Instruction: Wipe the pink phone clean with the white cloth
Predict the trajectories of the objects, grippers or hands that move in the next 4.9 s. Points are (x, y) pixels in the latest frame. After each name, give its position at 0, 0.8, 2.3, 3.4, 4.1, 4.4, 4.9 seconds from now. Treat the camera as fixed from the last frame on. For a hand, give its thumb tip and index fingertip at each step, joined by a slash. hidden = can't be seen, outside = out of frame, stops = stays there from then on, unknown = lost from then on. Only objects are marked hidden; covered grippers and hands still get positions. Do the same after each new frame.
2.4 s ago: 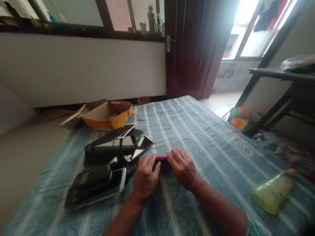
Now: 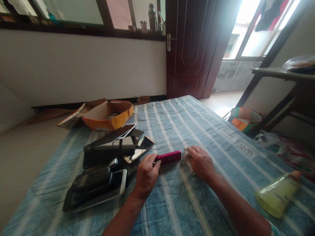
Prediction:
pink phone: (167, 158) (171, 154) stops
white cloth: (187, 155) (188, 162) (174, 150) (185, 158) (185, 159) (186, 165) (182, 157)
left hand: (159, 159)/(161, 156) (165, 157)/(167, 154) (163, 156)/(164, 149) (164, 156)/(165, 151) (164, 155)/(165, 150) (164, 155)/(165, 150) (163, 153)/(163, 154)
right hand: (190, 154)/(186, 151) (193, 162)/(187, 166) (175, 155)/(169, 153) (187, 148)/(180, 143) (188, 149)/(181, 145) (189, 152)/(184, 155) (186, 152)/(178, 148)

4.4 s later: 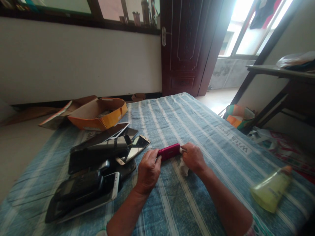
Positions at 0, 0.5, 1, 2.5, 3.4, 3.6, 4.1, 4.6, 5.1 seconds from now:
white cloth: (183, 165) (178, 156) (167, 154) (161, 156) (170, 148) (170, 148) (169, 152) stops
left hand: (159, 155)/(161, 150) (159, 154)/(159, 154) (163, 161)/(159, 150) (161, 162)/(160, 153) (165, 161)/(163, 155) stops
right hand: (185, 151)/(181, 155) (182, 151)/(175, 148) (169, 156)/(165, 158) (162, 162)/(161, 162) (172, 153)/(169, 155) (174, 153)/(170, 155) (172, 158)/(166, 156) stops

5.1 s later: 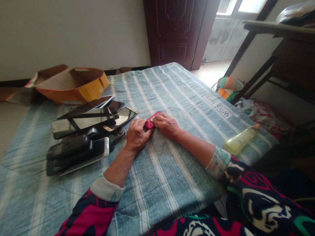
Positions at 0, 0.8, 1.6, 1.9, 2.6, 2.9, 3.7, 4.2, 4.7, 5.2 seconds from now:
white cloth: (153, 121) (155, 120) (154, 122) (155, 122) (153, 124) (153, 125) (150, 126) (155, 118) (152, 115) (147, 119)
right hand: (156, 124)/(153, 125) (157, 124)/(154, 126) (157, 126)/(153, 127) (159, 124)/(155, 127) (157, 126)/(152, 128) (156, 127)/(151, 129) (153, 129)/(149, 131) (159, 120)/(151, 121) (156, 119)/(148, 116) (151, 125)/(143, 121)

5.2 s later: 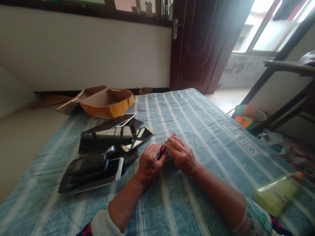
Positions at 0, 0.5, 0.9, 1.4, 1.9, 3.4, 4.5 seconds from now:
white cloth: (166, 143) (176, 138) (176, 137) (174, 138) (172, 140) (177, 138) (168, 143)
right hand: (170, 150)/(163, 145) (181, 141)/(172, 138) (180, 142)/(172, 140) (178, 143)/(170, 140) (177, 144)/(168, 142) (180, 141)/(173, 137) (171, 149)/(164, 147)

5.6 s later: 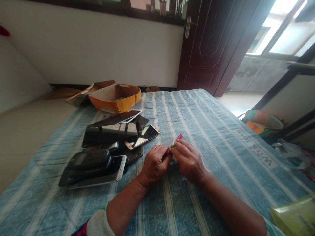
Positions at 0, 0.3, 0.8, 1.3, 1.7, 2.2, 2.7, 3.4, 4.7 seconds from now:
pink phone: (169, 151) (171, 149) (172, 151) (171, 151) (170, 152) (177, 142) (171, 149) (173, 146) (178, 140)
white cloth: (173, 147) (178, 141) (179, 144) (178, 147) (173, 152) (169, 153) (178, 143) (187, 151) (169, 151)
right hand: (176, 154)/(168, 150) (183, 147)/(174, 143) (184, 148)/(174, 144) (182, 148)/(173, 145) (176, 154)/(169, 150) (173, 159)/(165, 153) (182, 149)/(174, 142) (192, 144)/(184, 133) (172, 158)/(165, 151)

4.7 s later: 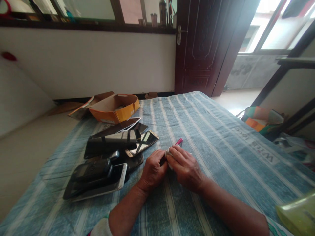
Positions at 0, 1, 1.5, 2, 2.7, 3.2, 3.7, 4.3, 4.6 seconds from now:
pink phone: (177, 144) (169, 152) (177, 145) stops

